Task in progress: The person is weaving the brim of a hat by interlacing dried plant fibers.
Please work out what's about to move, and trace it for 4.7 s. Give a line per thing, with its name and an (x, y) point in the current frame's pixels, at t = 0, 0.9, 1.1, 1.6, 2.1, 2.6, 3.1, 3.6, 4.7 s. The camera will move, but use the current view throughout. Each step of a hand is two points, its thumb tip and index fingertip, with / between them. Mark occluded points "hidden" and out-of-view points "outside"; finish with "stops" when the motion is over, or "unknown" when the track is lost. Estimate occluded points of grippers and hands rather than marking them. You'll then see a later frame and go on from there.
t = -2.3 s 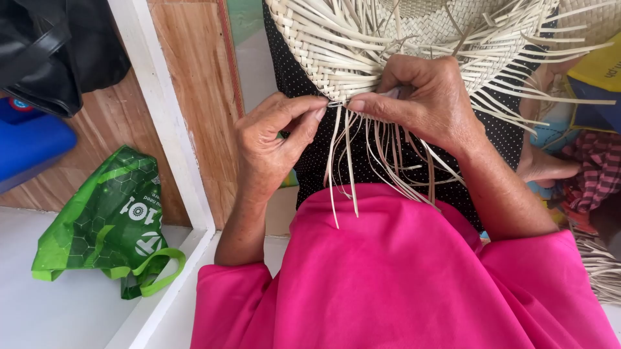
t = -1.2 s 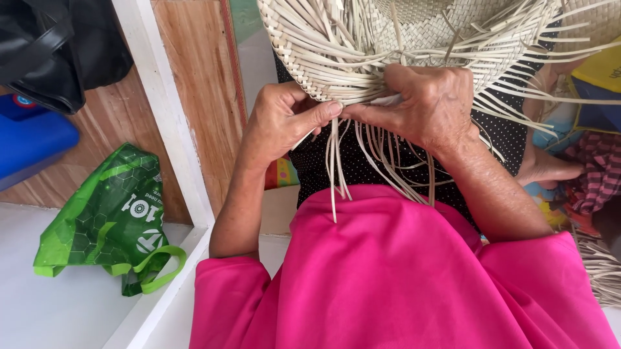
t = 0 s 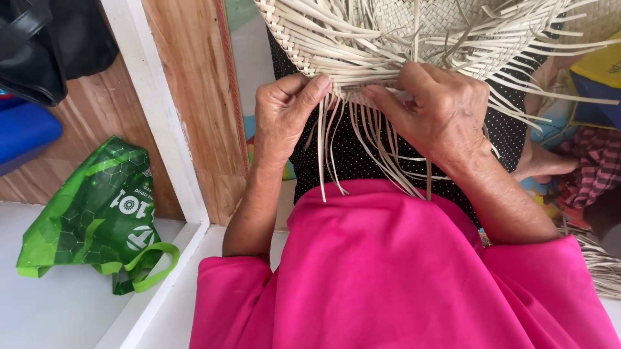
metal weaving needle: (357, 87) (343, 93) (341, 103) (336, 120) (342, 114) (335, 108) (335, 105) (345, 103) (404, 106)
left hand: (324, 84)/(315, 113) (324, 94)/(324, 114) (335, 109)/(336, 103) (331, 130)/(327, 129) (333, 121)/(337, 115) (313, 138)/(314, 131) (325, 119)/(312, 99) (345, 111)/(325, 78) (322, 98)/(319, 89)
right hand: (371, 85)/(413, 99) (351, 99)/(387, 101) (350, 102)/(400, 96) (355, 117)/(381, 116) (353, 113)/(375, 112) (348, 110)/(373, 108) (354, 109)/(371, 103) (355, 102)/(391, 99) (387, 103)/(418, 111)

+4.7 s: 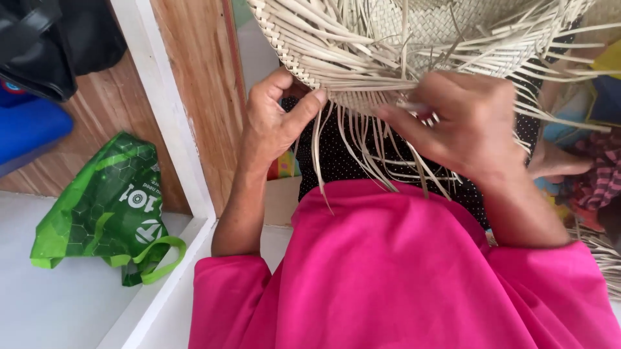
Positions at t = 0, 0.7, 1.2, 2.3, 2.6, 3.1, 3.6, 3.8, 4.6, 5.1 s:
woven straw hat: (412, 47) (406, 47) (411, 42) (405, 45) (406, 42) (419, 23) (418, 12) (419, 11) (410, 17) (407, 29)
metal weaving needle: (406, 106) (376, 97) (356, 91) (341, 97) (340, 99) (343, 96) (341, 90) (341, 90) (330, 93) (324, 99)
left hand: (323, 98)/(320, 89) (319, 106)/(320, 100) (317, 103)/(320, 88) (324, 97)/(326, 105) (326, 96)/(328, 108) (327, 90)/(331, 102) (323, 84)/(328, 97) (326, 87)/(330, 99) (316, 93)/(325, 108) (315, 99)/(318, 87)
right hand: (388, 103)/(420, 111) (467, 48)/(483, 64) (361, 87)/(398, 106) (352, 100)/(366, 85) (348, 95)/(377, 97) (342, 92)/(375, 98) (346, 88)/(390, 98) (340, 90)/(376, 96) (333, 91)/(378, 94) (334, 97)/(366, 92)

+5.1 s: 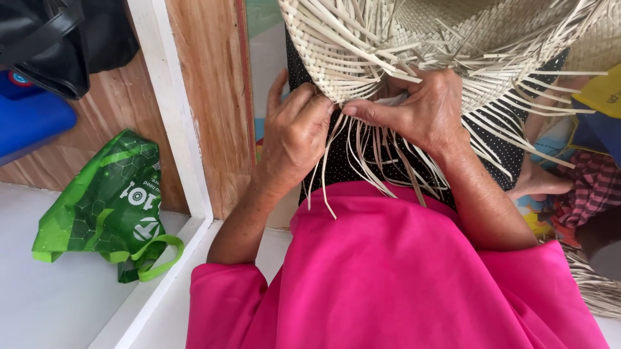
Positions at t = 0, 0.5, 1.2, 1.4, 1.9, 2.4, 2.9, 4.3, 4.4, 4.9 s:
woven straw hat: (429, 45) (430, 55) (438, 50) (438, 50) (437, 52) (436, 51) (431, 52) (418, 54) stops
metal weaving needle: (341, 107) (342, 101) (347, 98) (348, 99) (350, 102) (352, 103) (352, 103) (357, 94) (352, 94) (352, 94)
left hand: (332, 106)/(337, 95) (328, 119)/(336, 114) (329, 118)/(325, 104) (329, 109)/(328, 99) (344, 115)/(329, 93) (344, 108)/(315, 98) (341, 104)/(340, 92) (329, 90)/(329, 99) (331, 90)/(328, 103) (338, 92)/(329, 111)
right hand: (350, 106)/(382, 102) (361, 106)/(379, 112) (366, 104)/(383, 110) (370, 106)/(387, 113) (374, 109)/(385, 112) (367, 107)/(389, 95) (354, 100)/(422, 95) (371, 97)/(401, 98) (368, 95)/(403, 106) (364, 95)/(384, 88)

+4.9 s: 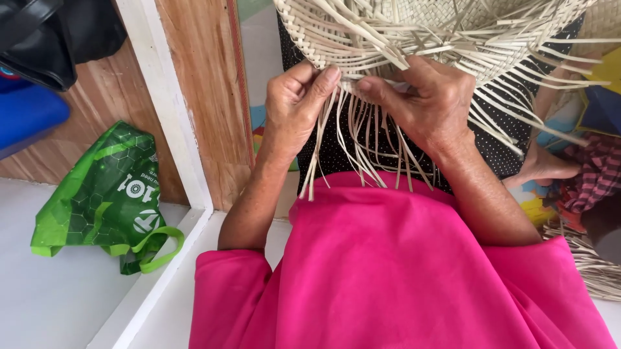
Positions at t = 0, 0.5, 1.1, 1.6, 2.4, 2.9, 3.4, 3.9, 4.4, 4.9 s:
metal weaving needle: (349, 80) (351, 81) (343, 85) (343, 89) (349, 88) (346, 88) (347, 90) (354, 91) (359, 81) (365, 72)
left hand: (334, 78)/(326, 99) (332, 79)/(324, 100) (329, 81)/(328, 100) (333, 84)/(331, 104) (327, 245)/(318, 263) (325, 100)/(322, 85) (357, 104)/(351, 75) (344, 98)/(341, 89) (326, 76)/(315, 81) (324, 69)/(324, 82)
right hand: (362, 81)/(384, 74) (366, 81)/(392, 86) (358, 81)/(376, 71) (351, 87)/(371, 70) (366, 89)/(387, 99) (362, 90)/(383, 99) (367, 97)/(381, 101) (362, 87)/(398, 67) (512, 91)/(530, 86) (371, 74)/(411, 89)

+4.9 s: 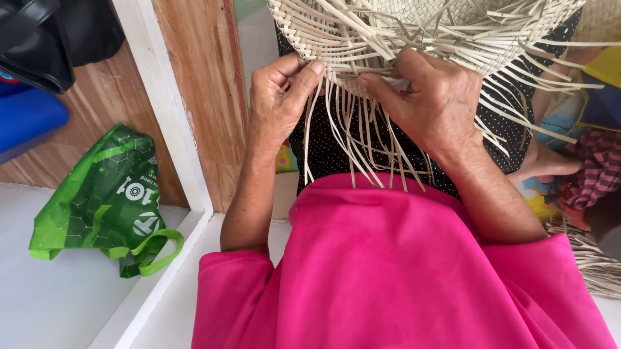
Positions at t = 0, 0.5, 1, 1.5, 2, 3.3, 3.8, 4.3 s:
woven straw hat: (417, 35) (416, 36) (415, 38) (419, 37) (421, 35) (435, 29) stops
metal weaving needle: (361, 71) (347, 81) (341, 83) (342, 85) (339, 87) (338, 86) (339, 85) (348, 87)
left hand: (320, 68)/(321, 82) (328, 78)/(314, 103) (326, 83)/(313, 107) (327, 85)/(320, 102) (324, 86)/(328, 101) (319, 110)/(315, 92) (331, 103)/(312, 71) (344, 95)/(313, 78)
right hand: (368, 73)/(407, 87) (360, 83)/(392, 85) (355, 84)/(382, 78) (354, 85)/(383, 82) (348, 88)/(376, 82) (357, 87)/(375, 95) (356, 87)/(380, 96) (363, 90)/(385, 95)

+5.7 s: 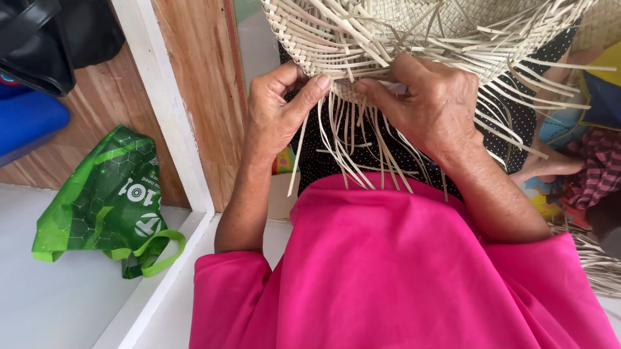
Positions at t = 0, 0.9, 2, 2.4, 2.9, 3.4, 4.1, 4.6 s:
metal weaving needle: (349, 80) (338, 93) (338, 89) (338, 89) (346, 90) (347, 95) (350, 84) (352, 77)
left hand: (326, 85)/(321, 91) (324, 84)/(326, 102) (319, 152)/(319, 136) (320, 104)/(317, 90) (349, 113)/(332, 107) (335, 103)/(329, 98) (325, 82)/(319, 79) (328, 81)/(329, 82)
right hand: (361, 80)/(399, 88) (349, 92)/(375, 80) (355, 90)/(380, 98) (355, 91)/(378, 96) (362, 96)/(375, 98) (351, 91)/(377, 49) (477, 106)/(493, 97) (363, 76)/(399, 89)

